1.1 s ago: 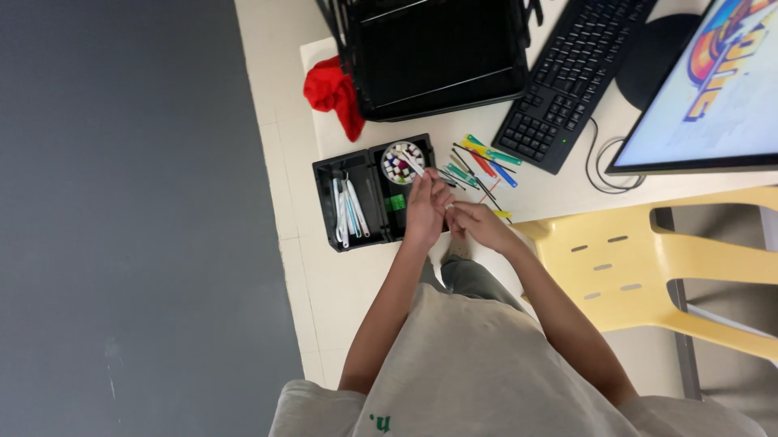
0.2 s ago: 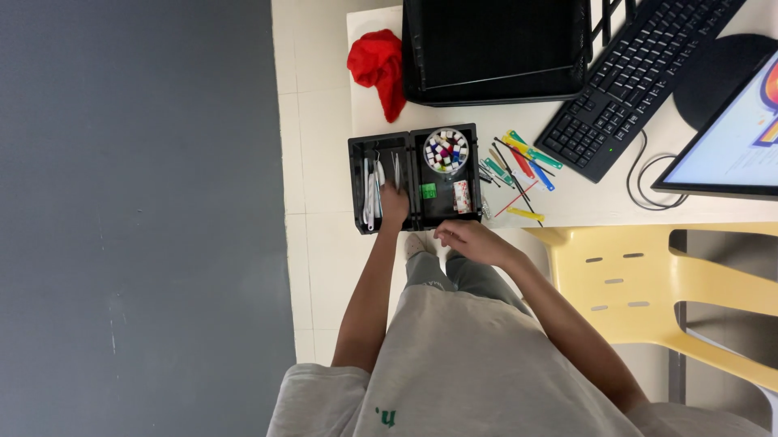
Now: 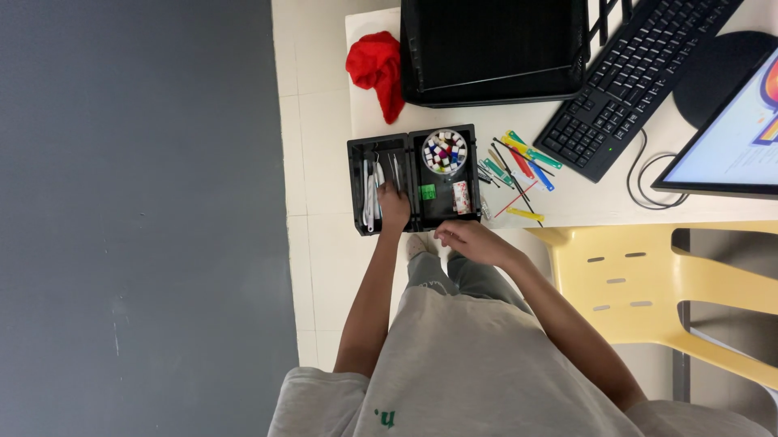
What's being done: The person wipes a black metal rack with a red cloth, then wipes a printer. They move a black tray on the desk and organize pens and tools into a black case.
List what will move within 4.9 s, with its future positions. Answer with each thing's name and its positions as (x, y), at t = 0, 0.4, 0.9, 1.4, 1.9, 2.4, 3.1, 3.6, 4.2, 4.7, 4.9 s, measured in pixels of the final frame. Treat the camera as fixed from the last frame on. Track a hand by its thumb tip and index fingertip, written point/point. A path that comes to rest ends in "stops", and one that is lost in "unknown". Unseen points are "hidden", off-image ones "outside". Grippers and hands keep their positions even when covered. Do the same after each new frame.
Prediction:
white plastic fastener strip: (396, 172) (419, 189) stops
yellow plastic fastener strip: (525, 214) (524, 216) (523, 219) (504, 211) (489, 205) (496, 210) (495, 183) (515, 168) (527, 198) (509, 191) (494, 195)
pair of black cable ties: (515, 181) (515, 181) (515, 181) (515, 181) (524, 187) (522, 182) (512, 163) (543, 176) (552, 197) (526, 218) (517, 232)
left hand: (399, 191)/(391, 180) (425, 193)/(420, 174) (520, 210)/(523, 208) (513, 203)/(500, 201) (498, 211)/(497, 213) (504, 217)/(503, 219) (505, 179)/(508, 185) (522, 167)/(528, 172) (535, 202)/(546, 212) (520, 193)/(524, 203) (502, 197)/(507, 201)
right hand: (442, 240)/(439, 238) (493, 201)/(488, 196) (524, 224)/(525, 215) (518, 212)/(519, 203) (524, 228)/(530, 217) (524, 213)/(527, 210) (521, 200)/(524, 198) (541, 162)/(544, 147) (547, 163)/(540, 152) (540, 178)/(532, 174) (545, 179)/(544, 177)

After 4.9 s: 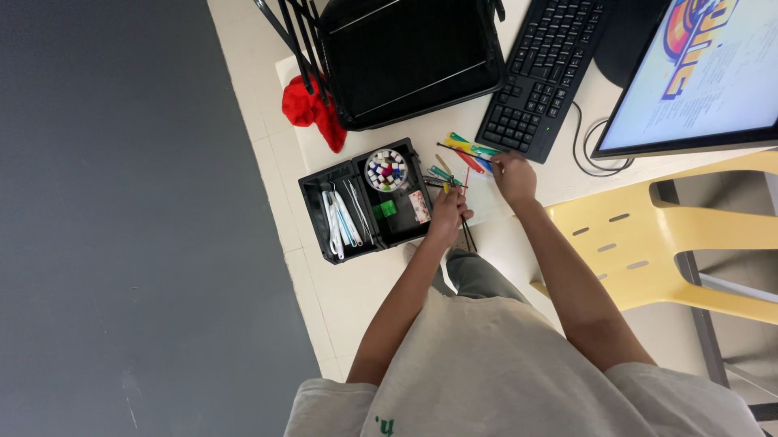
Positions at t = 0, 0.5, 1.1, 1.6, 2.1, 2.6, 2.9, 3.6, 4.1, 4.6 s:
yellow plastic fastener strip: (446, 188) (442, 186) (434, 181) (433, 189) (436, 190) (434, 190) (427, 184) (437, 190) (438, 192) (437, 200)
pair of black cable ties: (466, 226) (466, 214) (457, 192) (460, 211) (460, 214) (457, 214) (456, 211) (461, 218) (459, 222) (456, 225)
single black cable tie: (466, 153) (470, 145) (458, 192) (462, 210) (463, 213) (461, 214) (458, 210) (463, 218) (462, 222) (459, 225)
yellow plastic fastener strip: (459, 144) (459, 144) (459, 144) (462, 142) (455, 153) (454, 158) (456, 153) (445, 190) stops
red plastic fastener strip: (469, 161) (469, 161) (469, 161) (469, 161) (457, 161) (451, 161) (450, 160) (458, 198) (459, 201) (456, 205)
green plastic fastener strip: (486, 151) (486, 151) (486, 151) (486, 151) (486, 151) (486, 151) (486, 151) (491, 163) (494, 169) (489, 172)
left hand: (455, 189)/(460, 191) (452, 184)/(461, 185) (441, 177)/(449, 175) (434, 181)/(442, 184) (438, 182)/(445, 187) (436, 181)/(443, 185) (433, 179)/(442, 181) (436, 178)/(446, 180) (438, 182)/(447, 182) (435, 185)/(444, 186)
right hand: (492, 162)/(492, 160) (491, 172)/(494, 170) (480, 217)/(483, 213) (470, 163)/(467, 147) (465, 164)/(460, 150) (461, 160)/(463, 156) (456, 161)/(462, 153) (482, 170)/(474, 166) (497, 181)/(501, 169) (501, 182)/(502, 172)

